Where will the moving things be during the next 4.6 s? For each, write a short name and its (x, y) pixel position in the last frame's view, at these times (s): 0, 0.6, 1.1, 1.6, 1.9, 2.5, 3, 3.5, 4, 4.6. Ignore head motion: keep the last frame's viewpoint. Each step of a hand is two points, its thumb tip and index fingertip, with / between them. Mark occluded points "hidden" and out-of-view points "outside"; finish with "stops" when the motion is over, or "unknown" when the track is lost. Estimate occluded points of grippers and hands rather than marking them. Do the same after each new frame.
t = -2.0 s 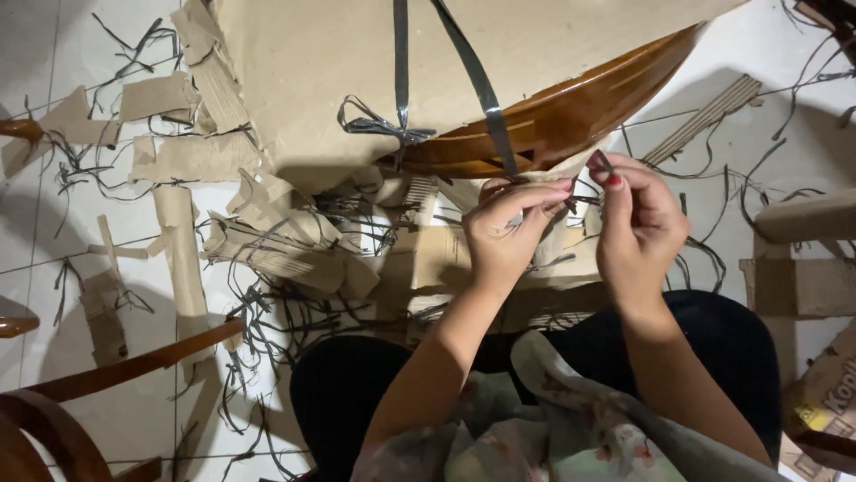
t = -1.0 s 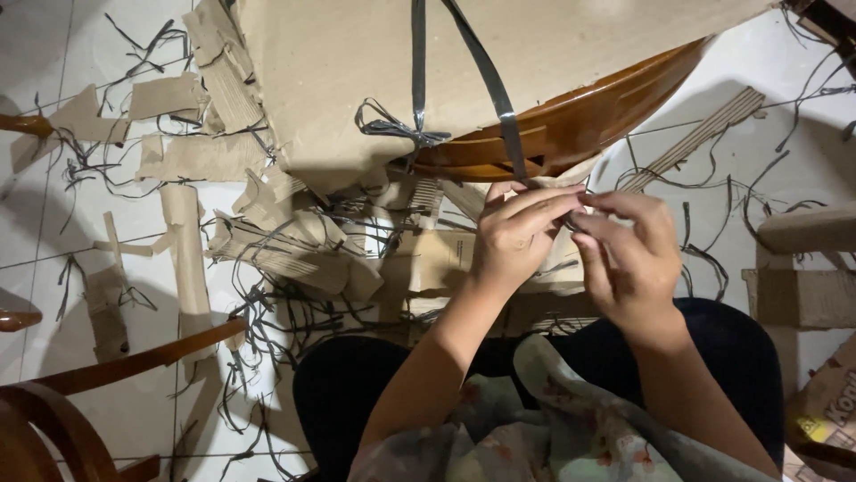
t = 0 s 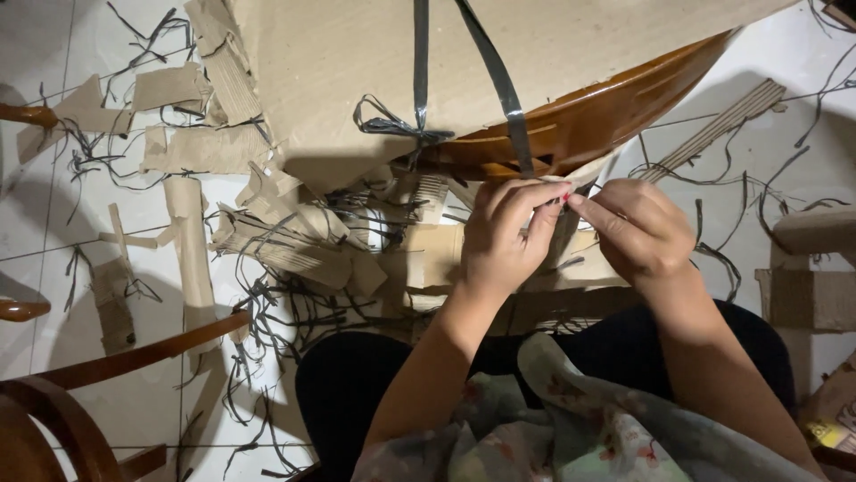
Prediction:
black plastic string: (567, 198) (565, 213) (559, 212) (564, 206) (560, 200) (567, 193) (554, 198) (564, 197) (556, 193) (548, 205)
left hand: (558, 194)/(568, 187) (555, 216)/(551, 209) (552, 221)/(552, 224) (534, 214)/(529, 218) (512, 204)/(508, 208) (562, 200)/(543, 202) (546, 227)/(525, 204) (553, 204)/(541, 205) (538, 212)/(520, 202) (549, 210)/(536, 203)
right hand: (599, 201)/(574, 202) (577, 200)/(573, 205) (582, 195)/(573, 199) (585, 191)/(590, 203) (593, 173)/(597, 195) (596, 170)/(597, 181) (591, 171)/(592, 182) (591, 173)/(592, 184) (592, 172)/(590, 182) (568, 208)/(574, 211)

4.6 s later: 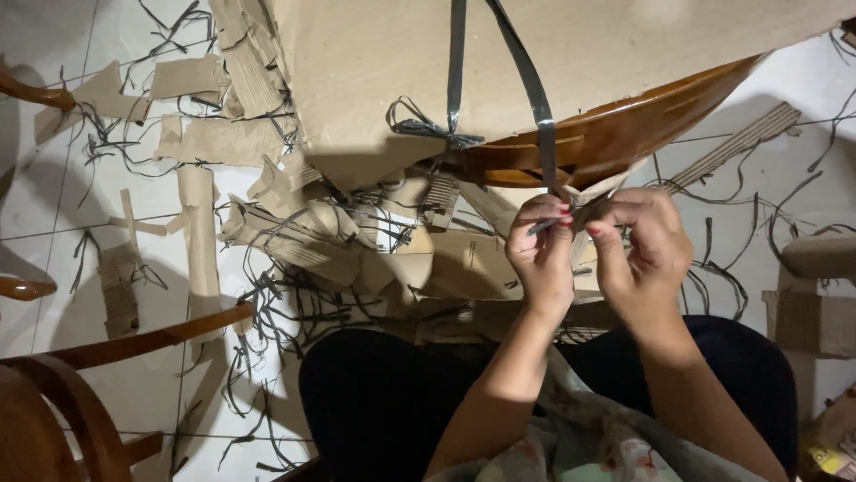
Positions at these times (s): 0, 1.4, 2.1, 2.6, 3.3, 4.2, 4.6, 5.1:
left hand: (572, 222)/(560, 215) (557, 207)/(583, 210) (563, 233)/(570, 210) (561, 223)/(566, 215) (564, 214)/(559, 206) (559, 206)/(577, 226) (565, 216)/(575, 216) (573, 227)/(576, 208)
right hand: (593, 221)/(599, 225) (565, 221)/(582, 217) (558, 226)/(580, 219) (571, 228)/(587, 227) (589, 218)/(597, 211) (589, 213)/(585, 217) (583, 206)/(573, 225) (591, 207)/(580, 220)

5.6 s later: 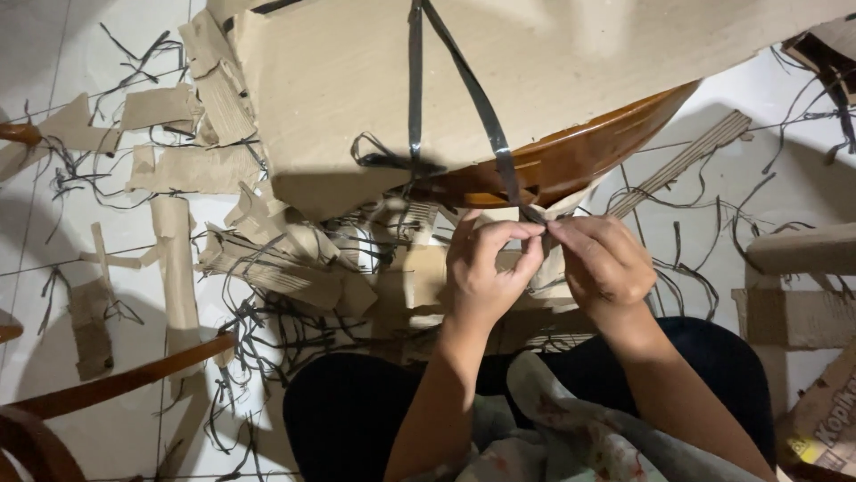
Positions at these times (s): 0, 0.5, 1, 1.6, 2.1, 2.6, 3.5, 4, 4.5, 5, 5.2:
black plastic string: hidden hidden hidden hidden hidden (495, 289) (579, 242) (580, 191) (525, 221) (534, 265) (536, 264)
left hand: (532, 227)/(528, 234) (540, 234)/(502, 219) (528, 235)/(495, 212) (514, 231)/(481, 246) (468, 333)/(463, 320) (499, 318)/(493, 297) (514, 303)/(524, 311) (494, 265)/(482, 239) (483, 235)/(491, 237) (514, 278)/(517, 282) (532, 280)/(532, 280)
right hand: (559, 219)/(547, 228) (557, 221)/(553, 228) (541, 236)/(541, 234) (556, 221)/(568, 218) (534, 290)/(522, 283) (509, 296)/(509, 287) (623, 229)/(626, 228) (600, 203)/(598, 191) (567, 216)/(559, 208) (566, 256)/(562, 252) (549, 280)/(545, 275)

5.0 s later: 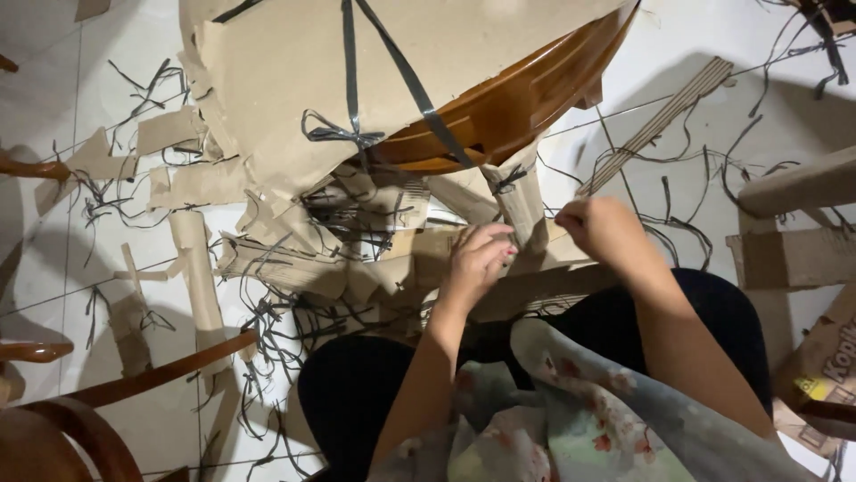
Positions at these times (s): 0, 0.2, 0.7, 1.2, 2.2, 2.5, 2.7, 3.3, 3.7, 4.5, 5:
black plastic string: (532, 234) (534, 233) (530, 240) (524, 236) (527, 240) (524, 245) (518, 247) (523, 239) (524, 231) (524, 232) (511, 240)
left hand: (511, 248)/(515, 252) (528, 248)/(529, 248) (525, 237)/(539, 235) (524, 238)/(530, 236) (527, 237)/(526, 238) (509, 241)/(507, 245) (499, 233)/(500, 238) (492, 225)/(494, 231) (493, 224)/(496, 226) (517, 230)/(517, 237) (510, 237)/(512, 237)
right hand: (565, 222)/(562, 219) (550, 248)/(546, 244) (524, 259)/(523, 256) (537, 234)/(527, 239) (531, 249)/(530, 248) (537, 241)/(537, 240) (527, 246)/(535, 250) (533, 259)/(546, 264) (539, 238)/(548, 243) (529, 256)/(535, 263) (504, 256)/(508, 259)

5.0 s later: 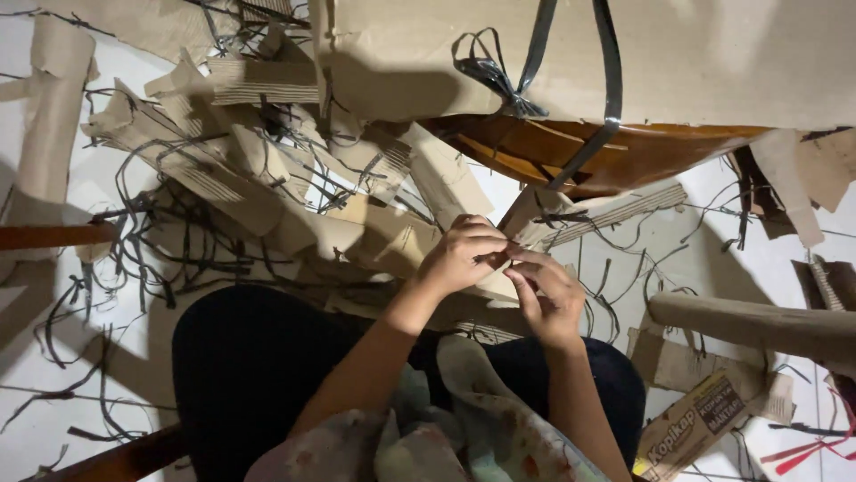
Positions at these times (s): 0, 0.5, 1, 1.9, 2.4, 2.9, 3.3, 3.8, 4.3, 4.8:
black plastic string: (512, 254) (523, 247) (520, 249) (515, 247) (518, 249) (516, 247) (515, 246) (512, 246) (517, 239) (546, 246)
left hand: (503, 248)/(510, 251) (508, 250)/(510, 254) (513, 247)/(513, 240) (509, 254)/(516, 211) (508, 253)/(512, 221) (515, 249)/(504, 243) (510, 252)/(490, 211) (509, 250)/(489, 224) (495, 231)/(476, 231) (509, 244)/(496, 241)
right hand: (506, 269)/(508, 274) (513, 254)/(523, 254) (528, 257)/(518, 254) (529, 254)/(519, 249) (525, 245)/(524, 250) (528, 251)/(523, 251) (521, 251)/(518, 254) (513, 251)/(516, 249) (527, 243)/(535, 244) (576, 263)/(584, 256)

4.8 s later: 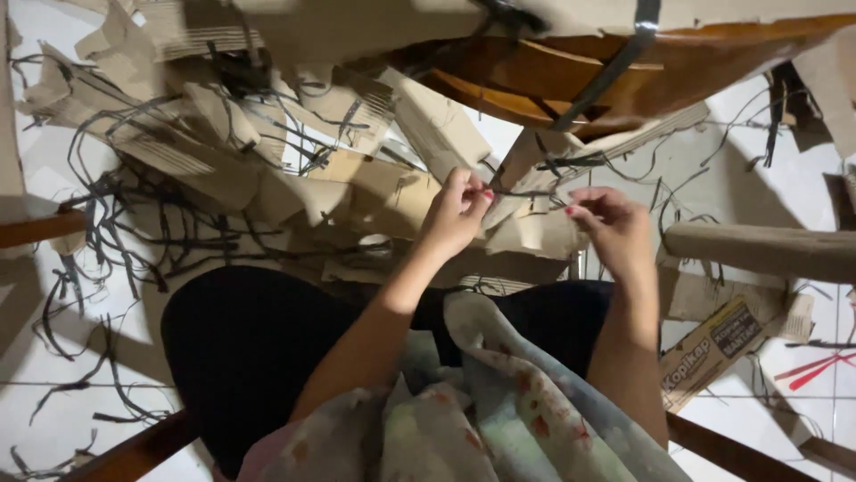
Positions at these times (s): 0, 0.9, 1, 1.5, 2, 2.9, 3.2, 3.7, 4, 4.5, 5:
black plastic string: (531, 195) (512, 194) stops
black plastic string: hidden (610, 222) (612, 228) (580, 208) (541, 237) (576, 179) (544, 180) (493, 195) (481, 218) (483, 231) (473, 218)
left hand: (493, 197)/(479, 195) (581, 277)/(587, 269) (578, 275)/(583, 266) (576, 247)/(580, 236) (529, 239)/(526, 248) (438, 213)/(435, 206) (461, 189)/(457, 153) (449, 205)/(447, 207) (455, 230)/(458, 228) (489, 237)/(492, 228) (478, 225)/(473, 227)
right hand: (565, 209)/(574, 200) (609, 243)/(610, 243) (614, 225)/(616, 228) (599, 201)/(597, 199) (552, 246)/(558, 203) (607, 201)/(605, 195) (561, 185)/(556, 179) (519, 205)/(518, 202) (508, 219)/(503, 217) (481, 249)/(479, 248) (477, 230)/(481, 217)

